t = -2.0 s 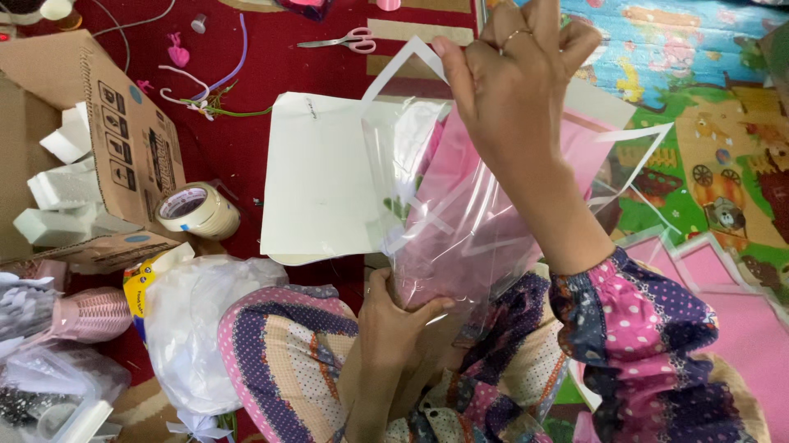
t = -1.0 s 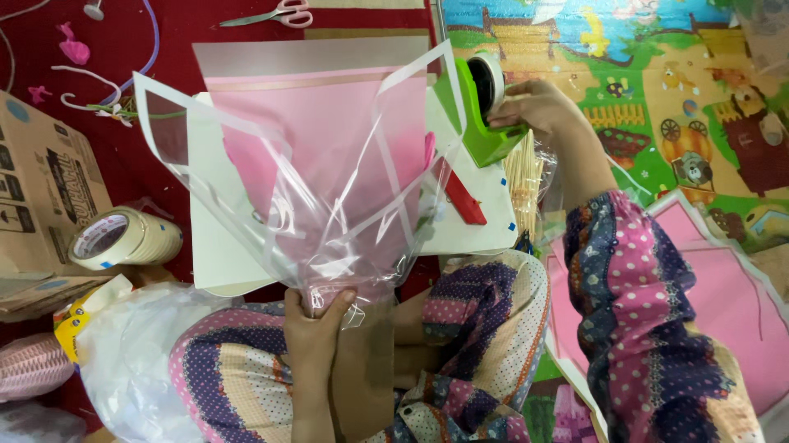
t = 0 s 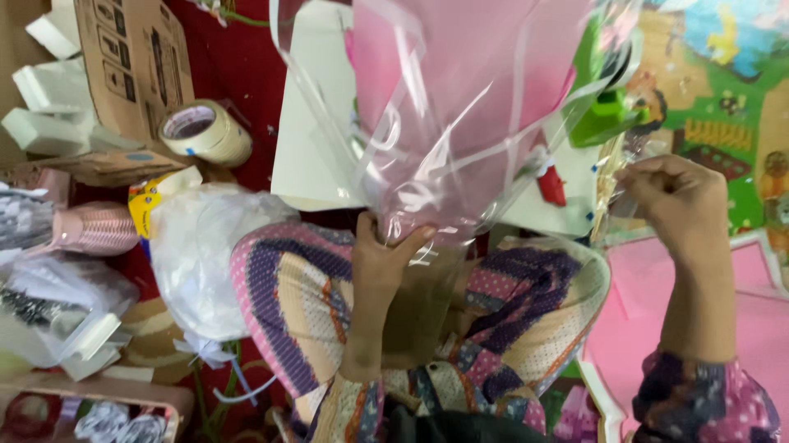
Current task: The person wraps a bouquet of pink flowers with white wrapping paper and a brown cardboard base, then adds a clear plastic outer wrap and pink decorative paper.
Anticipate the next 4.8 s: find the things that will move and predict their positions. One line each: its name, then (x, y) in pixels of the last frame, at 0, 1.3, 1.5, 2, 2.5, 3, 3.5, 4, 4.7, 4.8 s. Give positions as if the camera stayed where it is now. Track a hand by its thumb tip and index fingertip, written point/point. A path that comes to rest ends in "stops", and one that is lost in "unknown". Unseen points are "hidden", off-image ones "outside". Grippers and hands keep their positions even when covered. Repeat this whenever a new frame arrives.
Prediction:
wrapped pink flower bouquet with cardboard base: (432, 154) (444, 180) (443, 175) (429, 179) (417, 175) (420, 178) (427, 175) (412, 168) (402, 152) (405, 152)
strip of clear tape: (614, 197) (430, 243) (437, 241) (448, 241) (441, 233) (444, 239) (448, 232) hidden hidden hidden
left hand: (438, 239)/(392, 226) (447, 256)/(393, 234) (438, 246)/(393, 235) (427, 245)/(390, 237) (411, 238)/(384, 235) (432, 252)/(389, 220) (429, 249)/(395, 223) (370, 233)/(368, 216) (394, 227)/(379, 208) (404, 228)/(382, 209)
right hand: (620, 190)/(623, 182) (447, 249)/(460, 249) (455, 252)/(472, 249) (477, 261)/(498, 248) (475, 245)/(500, 246) (472, 244)/(499, 232) (477, 234)/(486, 234) (590, 182)/(591, 170) (626, 98)/(641, 85) (628, 104)/(652, 85)

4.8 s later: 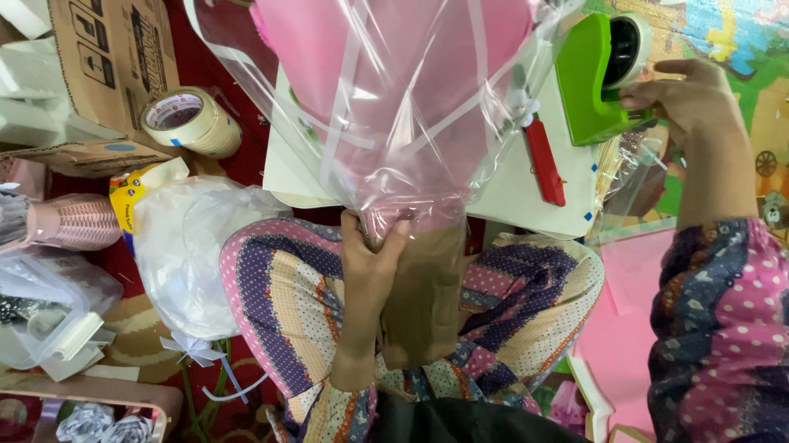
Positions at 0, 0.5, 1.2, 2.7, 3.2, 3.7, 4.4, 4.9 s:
wrapped pink flower bouquet with cardboard base: (407, 148) (411, 151) (436, 152) (408, 159) (400, 169) (387, 178) (399, 177) (379, 153)
strip of clear tape: hidden (631, 132) (517, 241) (453, 232) (440, 241) hidden hidden hidden
left hand: (406, 228)/(382, 207) (410, 223)/(364, 214) (426, 235)/(408, 218) (413, 248)/(376, 221) (400, 260)/(365, 232) (383, 257)/(381, 233) (403, 253)/(396, 233) (440, 248)/(376, 211)
right hand: (638, 99)/(661, 79) (639, 146)/(642, 162) (535, 238)/(539, 244) (491, 238)/(512, 219) (461, 251)/(483, 229) (473, 252)/(458, 232) (477, 247)/(478, 235) (469, 263)/(477, 225)

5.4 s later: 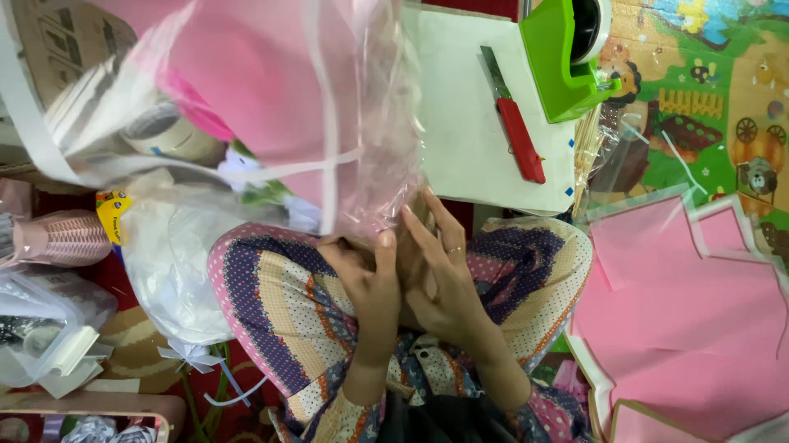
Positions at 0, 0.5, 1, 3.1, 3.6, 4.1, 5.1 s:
wrapped pink flower bouquet with cardboard base: (327, 154) (383, 151) (402, 178) (378, 123) stops
pink wrapping sheet with translucent border: hidden hidden (641, 240) (641, 240) (642, 247) (694, 285) (374, 231)
left hand: (403, 237)/(353, 220) (418, 253)/(411, 214) (351, 234)/(341, 216) unknown
right hand: (415, 278)/(409, 214) (417, 243)/(405, 195) (433, 237)/(420, 211) (648, 260)/(641, 253) (650, 274)/(655, 280) outside (418, 290)/(423, 268)

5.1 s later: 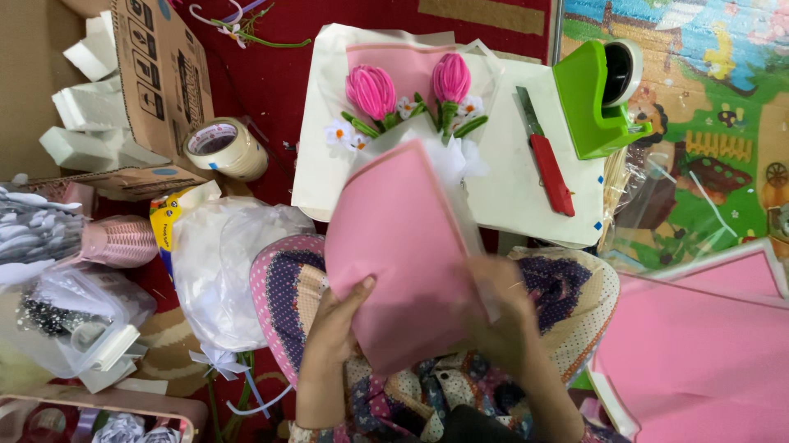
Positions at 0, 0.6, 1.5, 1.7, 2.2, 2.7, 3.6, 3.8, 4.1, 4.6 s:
wrapped pink flower bouquet with cardboard base: (413, 129) (413, 129) (413, 129) (413, 129) (413, 129) (413, 129) (329, 141) (242, 118) (181, 186) (139, 225)
pink wrapping sheet with translucent border: (404, 252) (414, 263) (404, 276) (405, 279) (417, 278) (541, 255) (603, 329) (585, 319) (561, 314) (531, 301)
pink wrapping sheet with translucent border: hidden hidden hidden (349, 219) (306, 267) (317, 351) (305, 342) stops
left hand: (374, 288)/(358, 281) (388, 293)/(385, 279) (360, 288)/(346, 294) (369, 284)/(365, 289) (311, 288)/(340, 313) (295, 316)/(260, 283) (316, 191)/(306, 188) (222, 171)/(216, 168) (161, 236)/(154, 233) (153, 297)/(144, 271)
right hand: (451, 310)/(458, 289) (480, 304)/(477, 285) (483, 310)/(488, 283) (489, 303)/(498, 279) (501, 302)/(503, 299) (638, 286)/(610, 257) (688, 313)/(670, 286) (671, 307)/(643, 283) (638, 294)/(616, 275) (611, 280)/(586, 258)

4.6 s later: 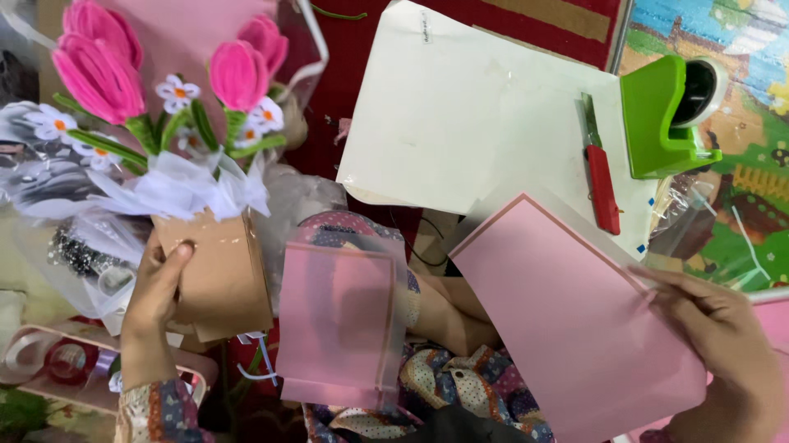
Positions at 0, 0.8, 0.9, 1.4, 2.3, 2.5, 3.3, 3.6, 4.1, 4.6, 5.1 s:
wrapped pink flower bouquet with cardboard base: (187, 178) (231, 199) (242, 211) (279, 200) stops
pink wrapping sheet with translucent border: (573, 314) (613, 220) (627, 191) (614, 87) (557, 168) (538, 115) (494, 142) (484, 135) (475, 147) stops
left hand: (190, 252)/(183, 225) (218, 269)/(206, 252) (228, 276)/(212, 260) (209, 267)/(192, 245) (459, 113)/(470, 123) (444, 50)/(465, 59) (411, 159)/(423, 159) (389, 140)/(406, 134) (404, 105)/(405, 117) (411, 93)/(403, 98) (417, 87)/(413, 89)
right hand: (662, 305)/(636, 279) (649, 140)/(627, 143) (659, 106)/(643, 113) (621, 36)/(618, 66) (605, 106)/(600, 100) (637, 66)/(616, 54) (516, 230)/(507, 219) (514, 229)/(504, 218) (536, 204)/(522, 210) (529, 205)/(530, 217) (528, 210)/(525, 215)

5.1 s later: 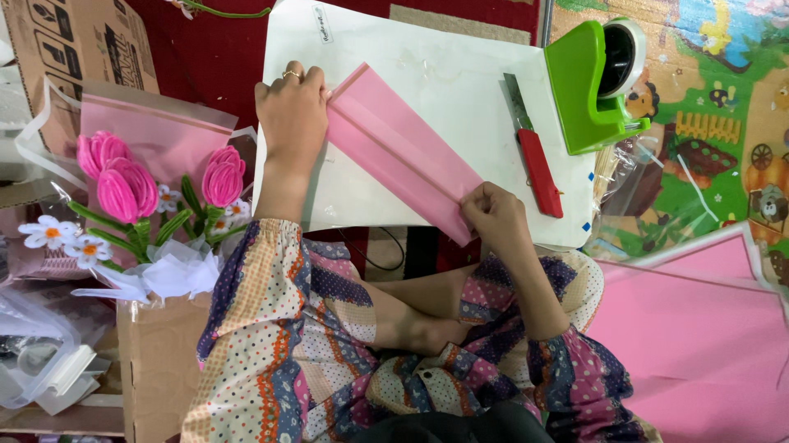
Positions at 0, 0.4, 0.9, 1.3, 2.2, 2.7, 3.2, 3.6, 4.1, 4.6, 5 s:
strip of clear tape: hidden hidden hidden hidden hidden (640, 141) (639, 165) (396, 132) (360, 123) stops
left hand: (323, 93)/(319, 96) (309, 101)/(306, 102) (289, 105)/(294, 88) (369, 148)/(323, 118) (412, 181)/(322, 111) (412, 181)/(323, 112) (414, 183)/(325, 113) (399, 189)/(327, 121) (405, 183)/(324, 113) (406, 181)/(354, 111) (406, 180)/(353, 111)
right hand: (465, 210)/(464, 215) (460, 217)/(459, 224) (460, 219)/(462, 227) (462, 215)/(463, 221) (633, 108)/(637, 99) (657, 148)/(660, 148) (656, 160)/(655, 176) (407, 131)/(410, 131) (368, 123)/(369, 134) (370, 120)/(375, 134) (365, 125)/(393, 126)

